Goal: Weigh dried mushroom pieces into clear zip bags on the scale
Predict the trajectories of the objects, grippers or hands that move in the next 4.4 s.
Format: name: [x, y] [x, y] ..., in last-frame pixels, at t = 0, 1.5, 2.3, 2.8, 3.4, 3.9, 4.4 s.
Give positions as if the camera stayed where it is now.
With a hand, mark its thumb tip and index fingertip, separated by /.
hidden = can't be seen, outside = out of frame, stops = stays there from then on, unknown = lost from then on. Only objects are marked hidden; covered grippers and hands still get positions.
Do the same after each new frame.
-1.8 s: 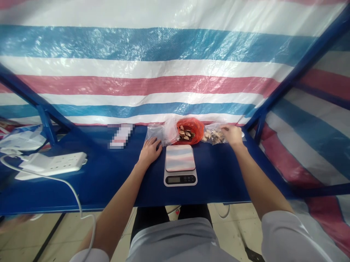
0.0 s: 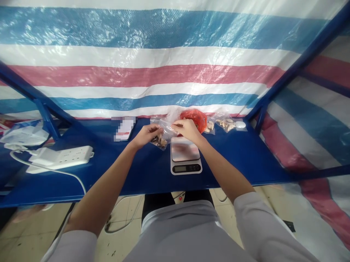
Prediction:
left hand: [165, 130]/[164, 132] [174, 127]/[172, 130] [179, 128]/[176, 131] [178, 129]/[175, 132] [173, 132]/[169, 135] [174, 128]/[173, 132] [175, 129]/[173, 132]
right hand: [171, 127]/[171, 129] [174, 130]/[178, 137] [177, 130]/[178, 136] [179, 130]/[180, 136] [181, 129]/[180, 131] [176, 129]/[179, 134] [177, 129]/[180, 135]

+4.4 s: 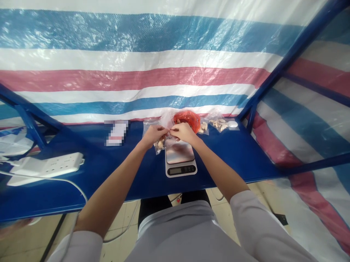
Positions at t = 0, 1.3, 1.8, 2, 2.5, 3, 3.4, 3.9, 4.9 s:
clear zip bag of dried mushroom pieces: [162, 142] [162, 133] [163, 127] [168, 122] [172, 113] [176, 110] [178, 109] [179, 111] [182, 112]
left hand: [169, 131]/[167, 135] [165, 143]/[165, 136] [162, 134]/[160, 130] [167, 129]/[163, 125] [172, 117]/[166, 108] [174, 111]/[171, 105] [175, 107]/[174, 104] [176, 103]/[173, 108] [181, 102]/[177, 105]

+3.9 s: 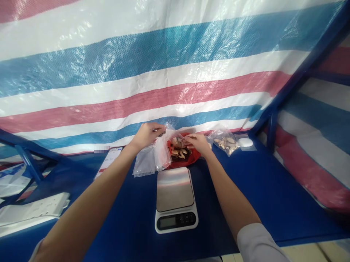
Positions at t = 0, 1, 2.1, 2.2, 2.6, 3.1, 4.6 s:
clear zip bag of dried mushroom pieces: [174, 135] [177, 136] [177, 137] [178, 136] [177, 133] [176, 133] [161, 154]
left hand: [167, 129]/[166, 133] [173, 127]/[170, 129] [171, 130]/[169, 130] [170, 129]/[168, 130] [173, 124]/[171, 127] [170, 125]/[169, 127] [145, 151]/[147, 151]
right hand: [184, 138]/[183, 140] [187, 139]/[186, 141] [189, 139]/[188, 141] [189, 139]/[187, 141] [187, 138]/[186, 140] [186, 138]/[185, 140] [175, 144]/[177, 142]

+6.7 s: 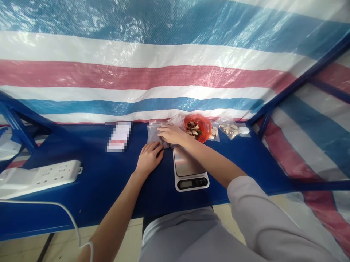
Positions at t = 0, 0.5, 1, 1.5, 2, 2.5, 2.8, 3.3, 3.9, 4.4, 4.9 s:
clear zip bag of dried mushroom pieces: [229, 129] [229, 129] [229, 129] [229, 129] [227, 126] [226, 126] [224, 128] [217, 130] [196, 139] [193, 138] [182, 147]
left hand: [163, 150]/[164, 147] [161, 148]/[163, 143] [165, 143]/[165, 138] [167, 143]/[166, 136] [168, 143]/[166, 138] [167, 143]/[166, 138] [167, 143]/[166, 138] [187, 140]/[187, 133] [193, 137]/[188, 128] [194, 135]/[188, 126] [186, 140]/[183, 136]
right hand: [162, 136]/[159, 137] [171, 131]/[165, 131] [214, 139]/[209, 136] [228, 132]/[226, 128] [228, 132]/[225, 127] [226, 131]/[224, 130] [228, 130]/[226, 129] [223, 129]/[221, 126] [203, 139]/[199, 135] [208, 135]/[203, 131] [191, 140]/[189, 136]

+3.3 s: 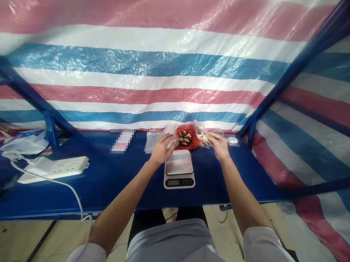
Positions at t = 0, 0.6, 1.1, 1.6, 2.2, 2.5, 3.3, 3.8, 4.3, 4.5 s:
clear zip bag of dried mushroom pieces: [201, 136] [182, 142] [180, 141] [170, 148] [165, 151] stops
left hand: [175, 143]/[176, 138] [179, 139]/[178, 134] [179, 137]/[176, 132] [173, 141]/[172, 139] [169, 141]/[165, 146] [172, 139]/[167, 148] [172, 141]/[167, 148] [170, 145]/[166, 149] [174, 142]/[171, 147] [173, 143]/[170, 148]
right hand: [205, 134]/[205, 133] [187, 141]/[186, 140] [191, 138]/[189, 136] [177, 141]/[177, 139] [168, 146]/[170, 146] [169, 147]/[171, 148] [170, 146]/[169, 145] [175, 144]/[174, 144] [172, 146]/[171, 144] [172, 147]/[171, 145]

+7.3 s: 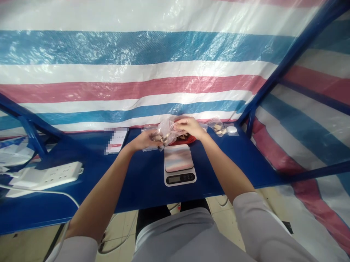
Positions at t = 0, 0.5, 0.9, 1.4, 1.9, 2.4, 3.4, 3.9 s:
clear zip bag of dried mushroom pieces: [165, 134] [170, 127] [172, 125] [173, 120] [176, 120] stops
left hand: [164, 146]/[165, 138] [170, 134]/[165, 132] [171, 132]/[169, 130] [171, 122]/[166, 115] [174, 121]/[169, 114] [174, 119]/[170, 112] [176, 116]/[175, 114] [177, 110]/[175, 114]
right hand: [172, 127]/[173, 127] [183, 119]/[182, 118] [180, 121]/[180, 120] [185, 119]/[184, 121] [188, 115]/[187, 118] [187, 117]/[185, 118] [185, 123]/[184, 124] [184, 124]/[183, 126]

